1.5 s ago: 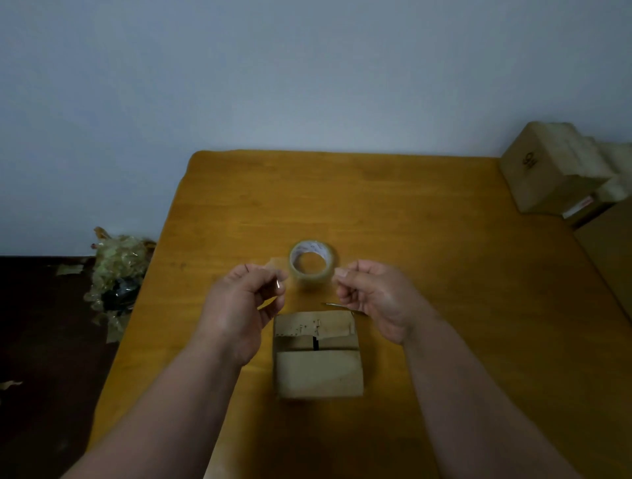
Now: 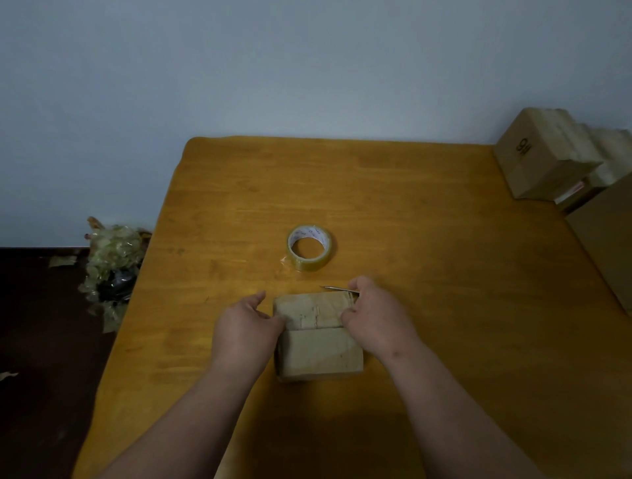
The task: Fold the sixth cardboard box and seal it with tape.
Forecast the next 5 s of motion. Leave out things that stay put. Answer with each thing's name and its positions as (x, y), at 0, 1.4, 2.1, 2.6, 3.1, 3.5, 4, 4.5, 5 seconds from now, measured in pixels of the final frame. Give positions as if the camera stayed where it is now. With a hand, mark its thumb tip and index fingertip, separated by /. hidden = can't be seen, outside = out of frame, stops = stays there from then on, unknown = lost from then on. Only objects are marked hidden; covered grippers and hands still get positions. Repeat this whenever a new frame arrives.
roll of clear packing tape: (309, 247) (309, 247) (309, 247) (309, 247) (309, 247) (302, 243) (291, 239) (253, 252) (289, 284)
left hand: (279, 313)/(264, 289) (309, 313)/(296, 299) (281, 299)/(290, 297) (268, 292)/(282, 291) (238, 270)/(251, 272) (260, 266)/(258, 256) (270, 248)/(267, 231) (209, 220)/(205, 233) (173, 273)/(165, 281)
right hand: (342, 306)/(345, 282) (325, 300)/(335, 300) (337, 308)/(334, 294) (341, 306)/(331, 296) (312, 258)/(312, 243) (304, 255)/(302, 259) (296, 254)/(291, 252) (257, 265)/(272, 270) (257, 267)/(283, 269)

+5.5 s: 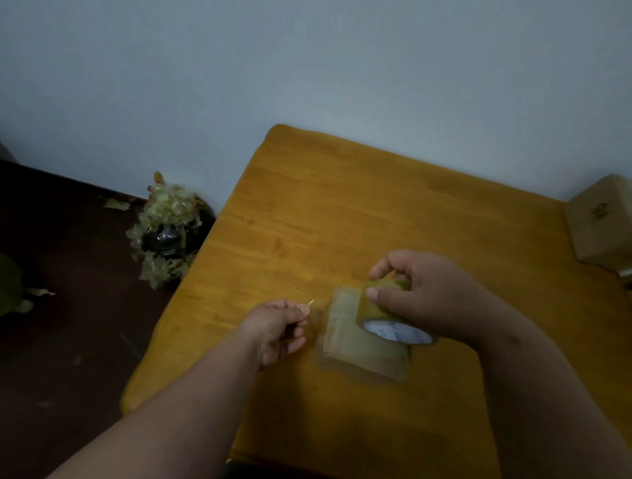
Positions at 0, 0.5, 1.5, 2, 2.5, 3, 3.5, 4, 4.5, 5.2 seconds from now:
small cardboard box: (359, 344) (359, 344) (366, 341) (370, 339) (366, 337) (373, 333) (382, 334) (373, 329) (368, 328) (357, 339)
roll of clear packing tape: (397, 312) (389, 313) (412, 320) (421, 333) (427, 335) (460, 363) (448, 366) (441, 359) (442, 349) (373, 302)
left hand: (308, 312)/(305, 312) (324, 316)/(324, 318) (351, 318)/(332, 290) (370, 344)/(351, 291) (369, 369)/(350, 289) (376, 367)/(351, 290) (386, 368)/(375, 299) (406, 381)/(416, 318) (409, 375)/(441, 301) (365, 372)/(352, 293)
right hand: (363, 290)/(368, 279) (357, 285)/(362, 281) (387, 293)/(385, 286) (404, 325)/(402, 303) (421, 314)/(440, 332) (448, 335)/(467, 354) (433, 336)/(454, 355) (427, 334)/(434, 346) (452, 333)/(447, 330) (380, 295)/(376, 303)

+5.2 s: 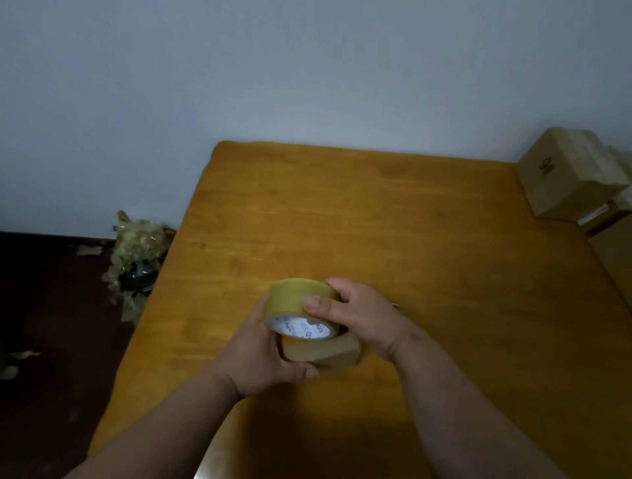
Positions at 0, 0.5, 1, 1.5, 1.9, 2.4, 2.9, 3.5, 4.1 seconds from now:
small cardboard box: (316, 344) (317, 334) (322, 339) (353, 333) (308, 360) (304, 339) (307, 341) (313, 337) (333, 340)
roll of clear packing tape: (302, 309) (388, 316) (382, 325) (369, 286) (275, 327) (363, 320) (378, 328) (377, 339) (320, 282)
left hand: (318, 378)/(301, 299) (310, 386)/(292, 287) (328, 382)/(328, 279) (347, 363)/(335, 261) (299, 392)/(284, 329) (284, 391)/(269, 299) (290, 391)/(266, 292) (334, 374)/(320, 297) (331, 362)/(316, 288)
right hand: (300, 302)/(309, 308) (380, 288)/(391, 303) (362, 297)/(379, 310) (396, 268)/(361, 270) (273, 318)/(287, 326) (350, 296)/(351, 301) (352, 313)/(358, 312) (373, 321)/(374, 326) (357, 289)/(350, 291)

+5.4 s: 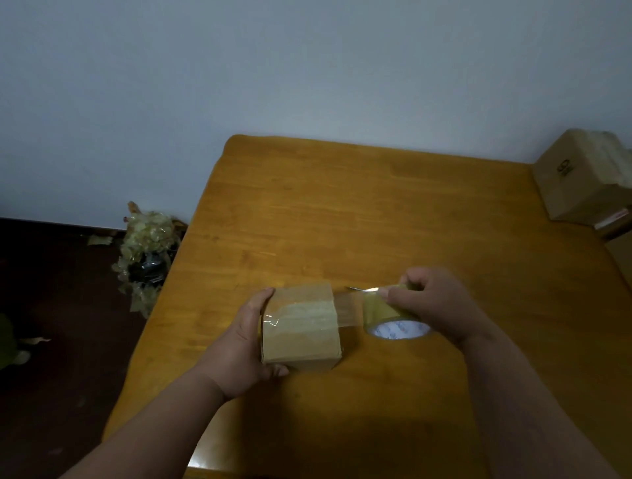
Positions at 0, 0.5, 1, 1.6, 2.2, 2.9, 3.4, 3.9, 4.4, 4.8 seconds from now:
small cardboard box: (301, 327) (299, 327) (303, 328) (315, 326) (326, 338) (297, 355) (295, 340) (308, 341) (309, 335) (326, 334)
roll of clear packing tape: (396, 313) (394, 316) (367, 323) (365, 332) (349, 310) (296, 321) (386, 333) (370, 341) (368, 337) (372, 329)
left hand: (286, 374)/(271, 289) (286, 373)/(269, 287) (292, 302)/(273, 284) (339, 371)/(335, 280) (311, 382)/(308, 290) (295, 383)/(267, 283) (292, 381)/(258, 284) (304, 379)/(306, 306) (326, 376)/(342, 315) (341, 380)/(345, 292)
right hand: (378, 292)/(403, 303) (374, 299)/(399, 309) (343, 306)/(370, 316) (343, 313)/(371, 325) (348, 282)/(365, 305) (295, 309)/(315, 318) (356, 311)/(376, 318) (345, 326)/(363, 331) (350, 325)/(361, 330) (359, 323)/(370, 314)

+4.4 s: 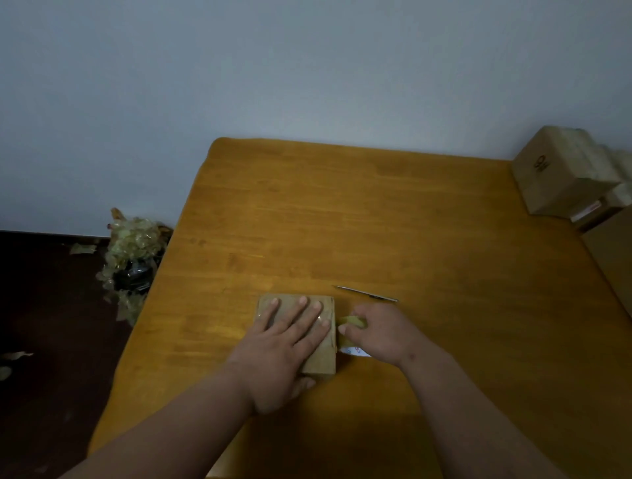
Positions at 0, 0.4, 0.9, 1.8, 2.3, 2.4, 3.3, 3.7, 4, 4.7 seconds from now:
small cardboard box: (296, 334) (311, 333) (308, 328) (283, 332) (287, 335) (286, 353) (295, 367) stops
roll of clear packing tape: (357, 335) (360, 326) (362, 323) (352, 314) (360, 312) (359, 310) (329, 283) (316, 275) (316, 273) (321, 270)
slim metal utility knife: (366, 293) (366, 293) (366, 293) (366, 293) (366, 293) (366, 293) (366, 293) (364, 291) (365, 262) (329, 297)
left hand: (316, 375)/(330, 314) (331, 379)/(332, 291) (332, 373)/(338, 289) (313, 373)/(310, 290) (318, 382)/(305, 298) (333, 354)/(304, 307) (321, 297)/(323, 294) (312, 288)/(316, 288) (309, 284)/(317, 285) (308, 299)/(319, 286)
right hand: (339, 323)/(349, 328) (348, 321)/(359, 312) (358, 313)/(363, 305) (349, 308)/(357, 300) (349, 312)/(364, 295) (348, 313)/(362, 295) (374, 269)/(373, 261) (376, 297)/(370, 298) (371, 272)/(369, 274) (340, 298)/(342, 304)

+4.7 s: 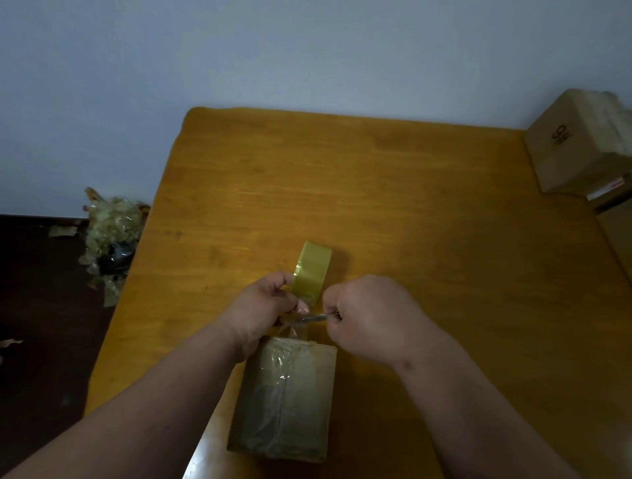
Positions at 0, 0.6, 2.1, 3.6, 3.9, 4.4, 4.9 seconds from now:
roll of clear packing tape: (312, 271) (309, 265) (262, 267) (233, 320) (238, 321) (228, 325) (228, 325)
slim metal utility knife: (319, 317) (345, 329) hidden hidden hidden hidden hidden
left hand: (297, 305)/(310, 289) (292, 295)/(306, 282) (282, 300)/(270, 272) (229, 357)/(210, 308) (225, 356)/(205, 304) (218, 357)/(187, 333) (217, 345)/(209, 368)
right hand: (334, 310)/(335, 318) (365, 322)/(364, 337) (293, 334)/(299, 332) (311, 318)/(310, 322) (310, 316)/(308, 322) (311, 316)/(311, 322) (275, 341)/(280, 349)

